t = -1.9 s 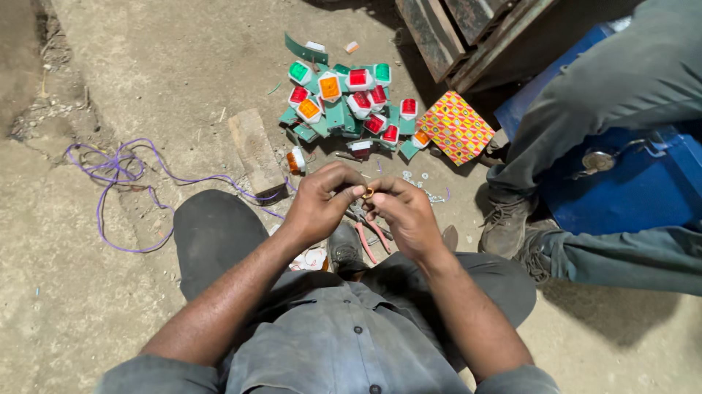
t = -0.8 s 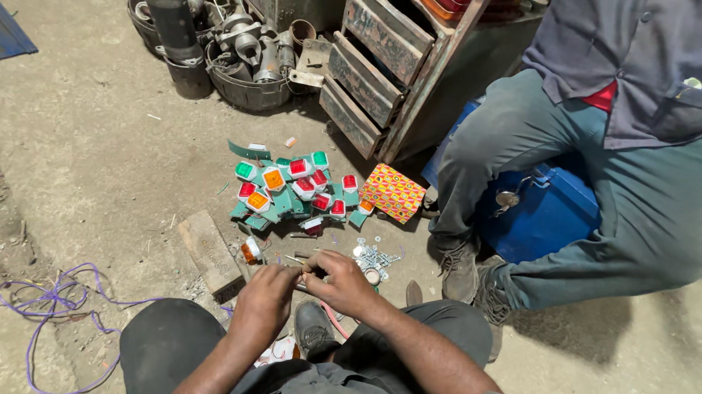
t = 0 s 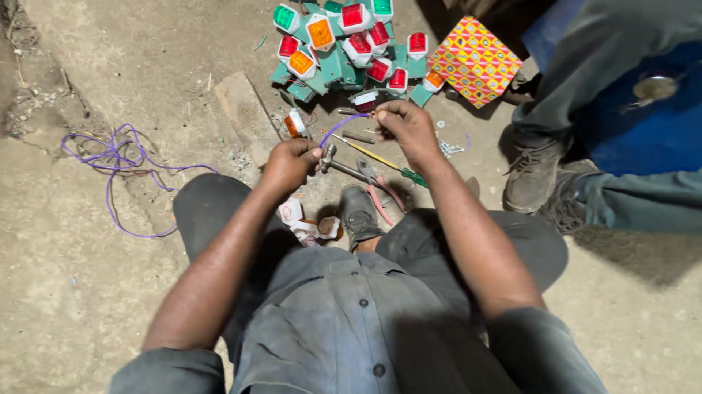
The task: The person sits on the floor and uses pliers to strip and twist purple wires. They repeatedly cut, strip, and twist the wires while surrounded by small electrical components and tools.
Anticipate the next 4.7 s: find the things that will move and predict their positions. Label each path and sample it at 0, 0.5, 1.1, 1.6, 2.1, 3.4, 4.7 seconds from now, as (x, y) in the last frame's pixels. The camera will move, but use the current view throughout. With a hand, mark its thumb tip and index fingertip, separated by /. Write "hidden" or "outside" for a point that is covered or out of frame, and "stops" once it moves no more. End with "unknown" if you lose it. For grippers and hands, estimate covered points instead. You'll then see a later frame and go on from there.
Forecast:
pink-handled pliers: (377, 192) (370, 182) (378, 176) (336, 168) (343, 164) (364, 171) (492, 104)
long tangled purple wire: (121, 160) (105, 152) (112, 160) (107, 156) (105, 153) (110, 152) (114, 125)
left hand: (320, 152)/(323, 155) (304, 135)/(308, 130) (290, 133)/(292, 120) (304, 131)/(299, 133) (311, 138)/(301, 142) (332, 161)/(338, 155) (375, 188)/(373, 186)
right hand: (385, 120)/(382, 118) (372, 212)/(385, 183) (377, 194)/(374, 197) (349, 223)/(335, 201) (360, 203)/(351, 182) (362, 207)/(352, 179) (464, 157)/(464, 135)

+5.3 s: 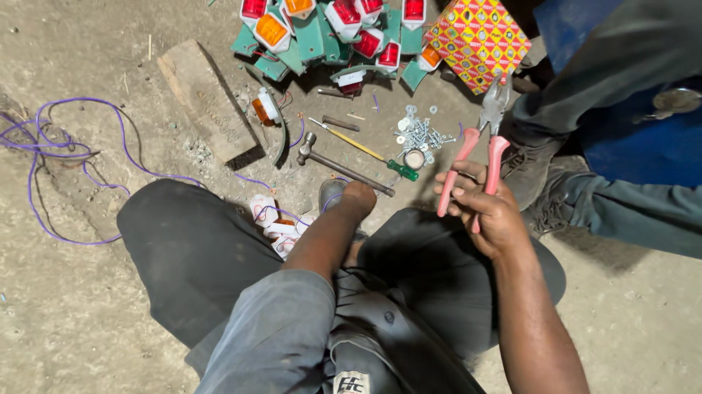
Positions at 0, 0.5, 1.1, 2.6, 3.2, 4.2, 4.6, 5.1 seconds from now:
pink-handled pliers: (485, 139) (449, 153) (382, 199) (375, 212) (372, 215) (361, 232) (404, 199) (395, 183)
long tangled purple wire: (55, 144) (43, 159) (45, 199) (68, 218) (74, 206) (71, 204) (76, 183) (72, 193)
left hand: (367, 196)/(366, 193) (360, 148)/(358, 139) (346, 173)/(341, 167) (346, 196)/(340, 187) (341, 198)/(339, 203) (333, 196)/(337, 208) (330, 170)/(330, 181) (340, 188)/(345, 184)
right hand: (456, 192)/(452, 165) (440, 209)/(429, 176) (404, 241)/(395, 209) (397, 252)/(377, 217) (396, 249)/(376, 216) (384, 288)/(356, 282) (394, 250)/(380, 228) (378, 231)/(370, 211)

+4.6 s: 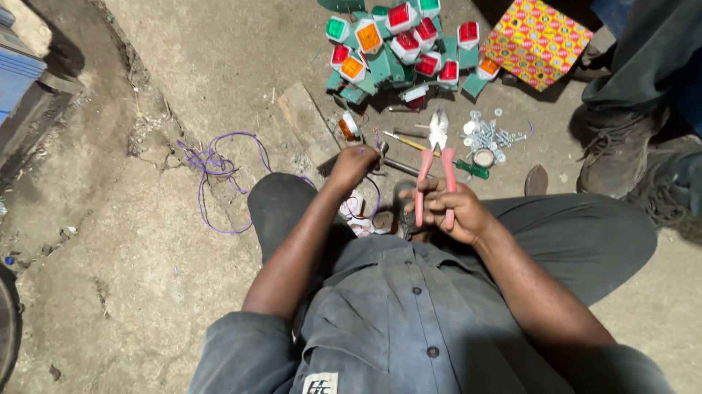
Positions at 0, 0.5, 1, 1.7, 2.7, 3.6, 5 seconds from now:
pink-handled pliers: (438, 159) (433, 151) (456, 130) (429, 179) (425, 183) (416, 177) (384, 162)
long tangled purple wire: (213, 163) (211, 167) (207, 168) (206, 172) (208, 170) (195, 171) (211, 169)
left hand: (377, 150)/(379, 161) (386, 162)/(391, 161) (415, 185)/(423, 181) (390, 147)/(387, 138) (400, 165)/(396, 159) (405, 166)/(399, 159) (380, 140)/(367, 150)
right hand: (434, 206)/(420, 188) (422, 195)/(414, 180) (424, 165)/(423, 162) (448, 218)/(431, 177) (448, 221)/(426, 180) (427, 211)/(412, 207) (384, 194)/(373, 183)

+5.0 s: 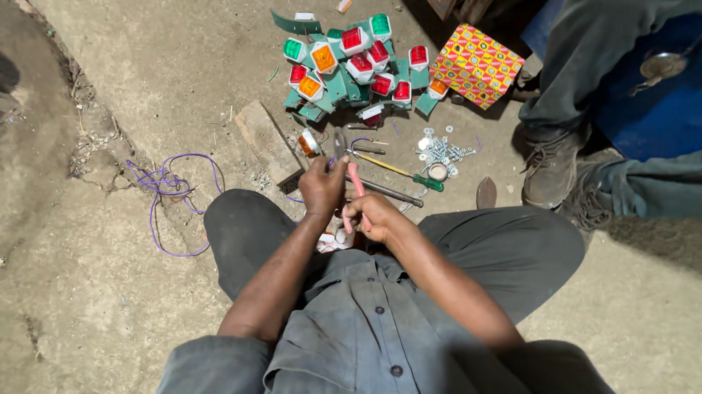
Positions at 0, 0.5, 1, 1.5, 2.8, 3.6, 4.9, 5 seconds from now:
pink-handled pliers: (349, 178) (408, 178) (405, 202) stops
long tangled purple wire: (167, 184) (171, 173) (158, 189) (128, 209) (113, 221) (118, 224) (124, 227) (122, 222)
left hand: (344, 157)/(332, 167) (337, 180)/(332, 176) (323, 168)/(332, 180) (333, 166)/(324, 164) (323, 161)/(315, 158) (330, 165)/(325, 157) (331, 194)/(335, 171) (335, 192)/(340, 179)
right hand: (349, 210)/(339, 199) (393, 201)/(396, 192) (357, 185)/(346, 163) (341, 160)/(343, 151) (348, 162)/(353, 159) (349, 179)/(353, 158) (382, 162)/(368, 183) (366, 181)/(359, 193)

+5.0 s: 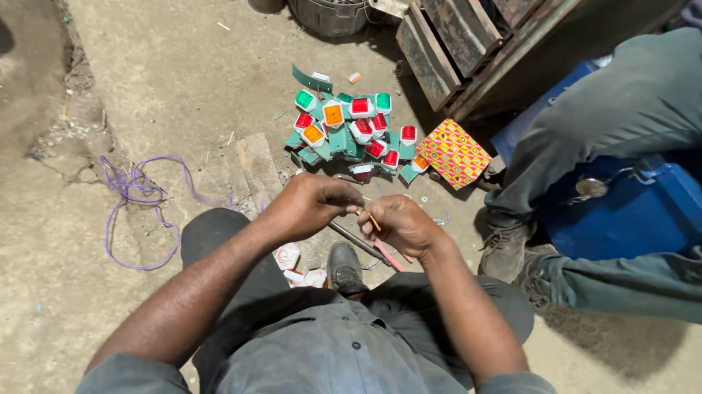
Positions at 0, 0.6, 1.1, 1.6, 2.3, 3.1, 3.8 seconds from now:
left hand: (351, 210)/(357, 200) (357, 223)/(374, 198) (361, 225)/(359, 216) (365, 210)/(365, 207) (362, 208)/(363, 204) (365, 211)/(363, 207) (359, 206)/(357, 204)
right hand: (376, 209)/(364, 218) (380, 213)/(365, 208) (374, 229)/(370, 226) (379, 213)/(373, 211) (376, 212)/(372, 209) (377, 217)/(370, 216) (366, 214)/(370, 211)

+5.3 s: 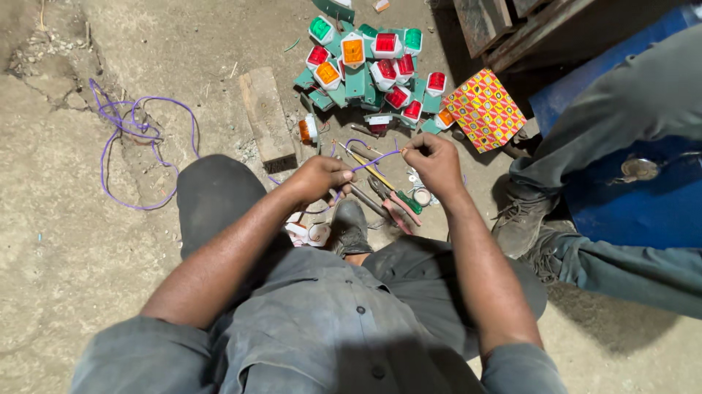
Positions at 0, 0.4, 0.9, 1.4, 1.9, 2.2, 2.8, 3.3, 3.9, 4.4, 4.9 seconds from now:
pink-handled pliers: (395, 206) (388, 198) (392, 200) (368, 181) (356, 199) (362, 199) (362, 195) (363, 194) (363, 195) (364, 200) (364, 193)
long tangled purple wire: (129, 126) (130, 123) (131, 119) (129, 125) (122, 125) (120, 129) (128, 129) (134, 127) (134, 126) (144, 121) (128, 120)
left hand: (352, 175)/(353, 184) (337, 157)/(345, 161) (327, 144)/(337, 147) (324, 137)/(331, 140) (330, 146)/(330, 145) (344, 160)/(344, 160) (331, 156)/(332, 151) (344, 170)/(342, 167) (344, 168)/(345, 163) (348, 172)/(353, 157) (358, 162)/(355, 170)
right hand: (404, 150)/(405, 151) (386, 215)/(405, 199) (396, 222)/(402, 209) (382, 214)/(377, 205) (356, 251)/(343, 217) (357, 245)/(348, 211) (365, 237)/(357, 207) (375, 232)/(364, 204) (365, 230)/(358, 208) (359, 216)/(360, 201) (355, 224)/(357, 227)

